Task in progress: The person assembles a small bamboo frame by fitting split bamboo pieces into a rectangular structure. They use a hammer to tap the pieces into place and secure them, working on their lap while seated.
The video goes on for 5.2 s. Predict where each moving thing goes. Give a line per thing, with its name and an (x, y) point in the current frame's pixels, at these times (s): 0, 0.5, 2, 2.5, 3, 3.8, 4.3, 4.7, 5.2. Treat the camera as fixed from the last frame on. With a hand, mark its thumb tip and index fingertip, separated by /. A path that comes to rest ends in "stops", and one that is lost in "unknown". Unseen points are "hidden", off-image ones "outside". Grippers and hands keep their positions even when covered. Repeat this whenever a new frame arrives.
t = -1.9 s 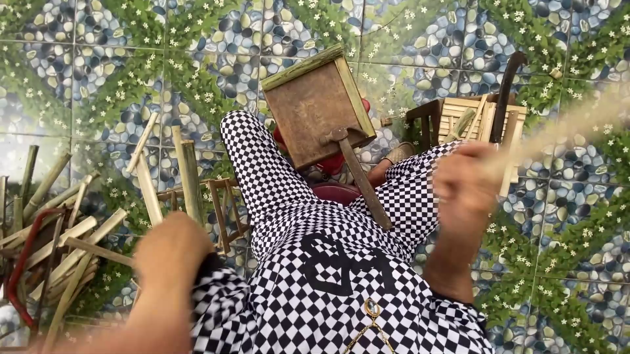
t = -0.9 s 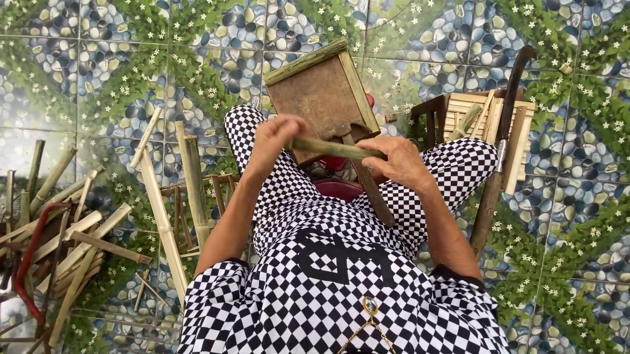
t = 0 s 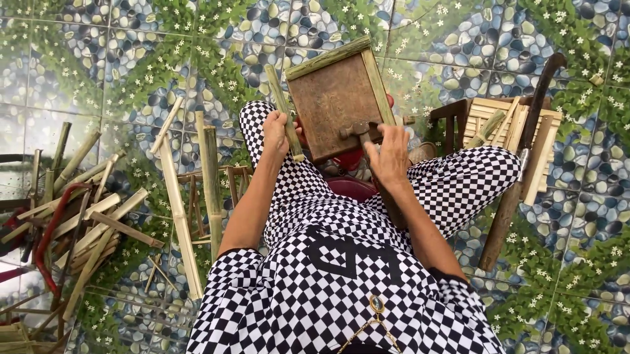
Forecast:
short split bamboo strip: (285, 112) (289, 106) (275, 85) (267, 75) (251, 87) (258, 105) (250, 103) (265, 109) (282, 117)
L-shaped bamboo frame: (345, 51) (341, 49) (338, 58) (338, 60) (336, 51) (259, 66) (209, 89) (169, 61) (135, 59)
left hand: (284, 114)/(287, 112) (289, 111)/(291, 109) (283, 88)/(281, 81) (290, 85)/(285, 74) (272, 92)/(268, 84) (259, 97)/(265, 95) (261, 109)/(262, 92) (247, 103)/(264, 96) (279, 111)/(288, 108)
right hand: (366, 141)/(379, 124) (357, 49)/(349, 45) (340, 41)/(333, 36) (336, 48)/(329, 39) (363, 64)/(363, 53) (291, 90)/(298, 54) (246, 118)/(253, 72) (207, 108)/(216, 67) (166, 101)/(173, 52)

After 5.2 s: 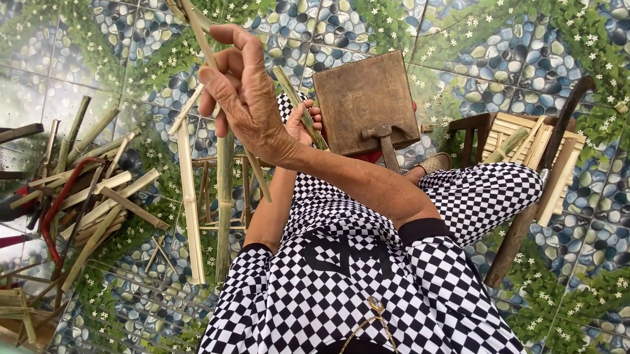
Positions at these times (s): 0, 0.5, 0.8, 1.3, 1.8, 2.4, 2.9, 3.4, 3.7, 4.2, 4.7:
short split bamboo strip: (301, 110) (307, 108) (316, 109) (316, 119) (315, 121) (315, 122) (321, 124) (322, 116) (325, 119) (328, 128) (330, 130)
L-shaped bamboo frame: (195, 22) (320, 10) (345, 24) (383, 52) (377, 61) (379, 67) (391, 67) (402, 63) (415, 70) (429, 77) (434, 81)
left hand: (299, 104)/(308, 102) (302, 104)/(317, 100) (313, 104)/(319, 91) (318, 108)/(315, 99) (318, 108)/(315, 98) (314, 102)/(314, 99) (316, 92)/(318, 85) (319, 88)/(319, 67) (319, 95)/(319, 72) (320, 101)/(325, 80) (324, 100)/(335, 86)
right hand: (205, 75)/(217, 28) (328, 38)/(325, 16) (382, 58)/(375, 43) (417, 79)/(411, 76) (411, 84)/(406, 82) (412, 89)/(407, 85) (426, 93)/(419, 87) (432, 89)/(427, 80) (449, 92)/(442, 84) (461, 101)/(455, 92) (468, 105)/(461, 98)

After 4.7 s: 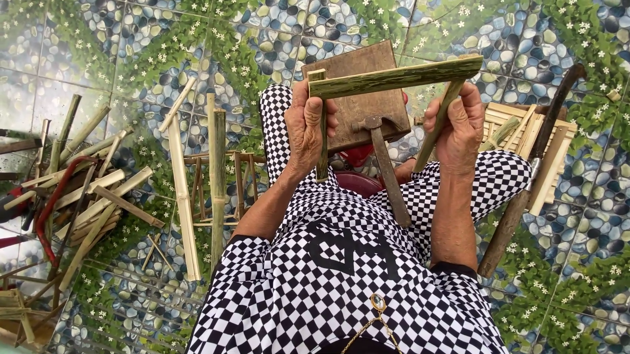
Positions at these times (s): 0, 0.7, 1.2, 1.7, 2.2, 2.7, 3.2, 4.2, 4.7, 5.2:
L-shaped bamboo frame: (425, 74) (428, 79) (428, 80) (430, 79) (431, 80) (430, 81) (407, 75) (398, 72) (399, 74) (372, 64)
left hand: (313, 96)/(325, 81) (318, 95)/(328, 84) (320, 95)/(328, 82) (322, 94)/(329, 81) (326, 93)/(335, 84) (325, 93)/(328, 71) (315, 81)/(316, 64) (315, 76)/(315, 64) (320, 78)/(314, 61) (303, 78)/(299, 70)
right hand: (461, 98)/(454, 91) (460, 103)/(453, 95) (460, 106)/(454, 99) (461, 106)/(455, 98) (461, 106)/(455, 99) (459, 106)/(453, 99) (436, 105)/(432, 98) (426, 101)/(420, 97) (425, 100)/(419, 95) (396, 80)/(396, 71)

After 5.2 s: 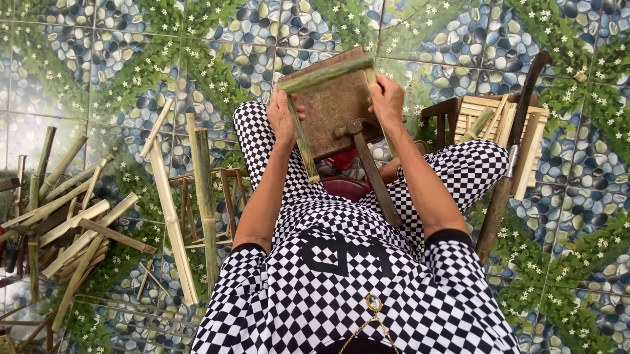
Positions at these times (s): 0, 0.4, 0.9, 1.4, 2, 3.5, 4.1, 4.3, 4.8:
short split bamboo strip: (300, 135) (297, 124) (297, 124) (298, 120) (299, 123) (303, 134) stops
L-shaped bamboo frame: (345, 68) (336, 57) (337, 57) (339, 54) (337, 58) (332, 63) stops
right hand: (371, 82)/(370, 73) (361, 72)/(367, 67) (359, 77)/(367, 68) (296, 69)/(286, 61) (293, 77)/(285, 74) (290, 91)/(284, 89) (288, 89)/(280, 88) (289, 89)/(281, 88) (286, 91)/(285, 91)

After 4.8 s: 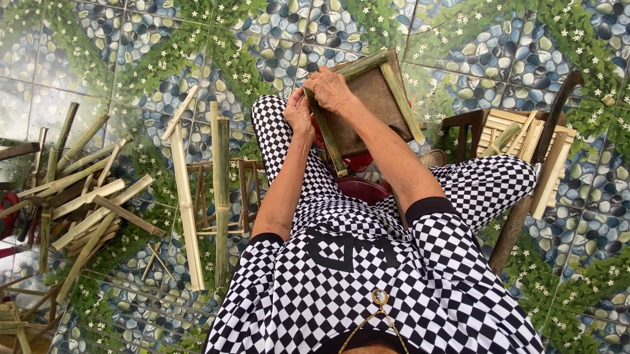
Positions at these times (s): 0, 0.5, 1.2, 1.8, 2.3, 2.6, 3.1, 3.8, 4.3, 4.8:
claw hammer with wooden handle: (399, 206) (399, 206) (399, 206) (399, 206) (399, 206) (399, 206) (399, 206) (405, 170) (409, 162) (398, 154)
left hand: (309, 94)/(303, 87) (308, 92)/(305, 86) (303, 93)/(302, 87) (307, 88)/(301, 88) (307, 89)/(300, 89) (307, 88)/(300, 90) (309, 90)/(302, 87) (310, 77)/(300, 79) (312, 78)/(303, 80) (315, 77)/(306, 79)
right hand: (314, 89)/(313, 90) (316, 88)/(313, 90) (316, 91)/(314, 90) (315, 98)/(311, 94) (314, 98)/(309, 87) (314, 96)/(309, 89) (329, 89)/(317, 69) (382, 183)/(399, 172) (384, 175)/(397, 168) (376, 163)/(391, 153)

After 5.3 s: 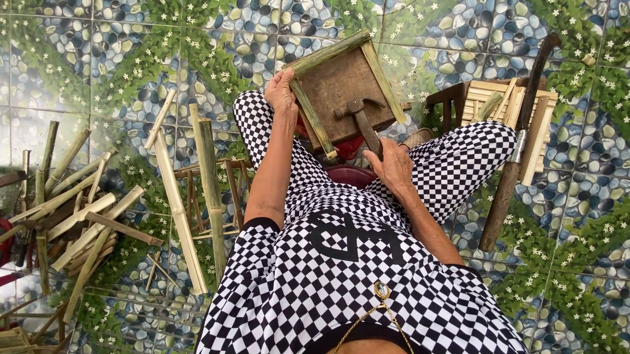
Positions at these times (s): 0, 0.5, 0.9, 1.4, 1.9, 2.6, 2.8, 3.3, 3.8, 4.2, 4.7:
right hand: (367, 150)/(379, 141) (393, 110)/(403, 106) (388, 113)/(396, 109) (388, 112)/(396, 105) (388, 112)/(395, 109) (304, 101)/(312, 87) (304, 101)/(312, 87) (300, 101)/(312, 89) (306, 103)/(312, 89) (306, 102)/(311, 86) (297, 63)/(295, 60)

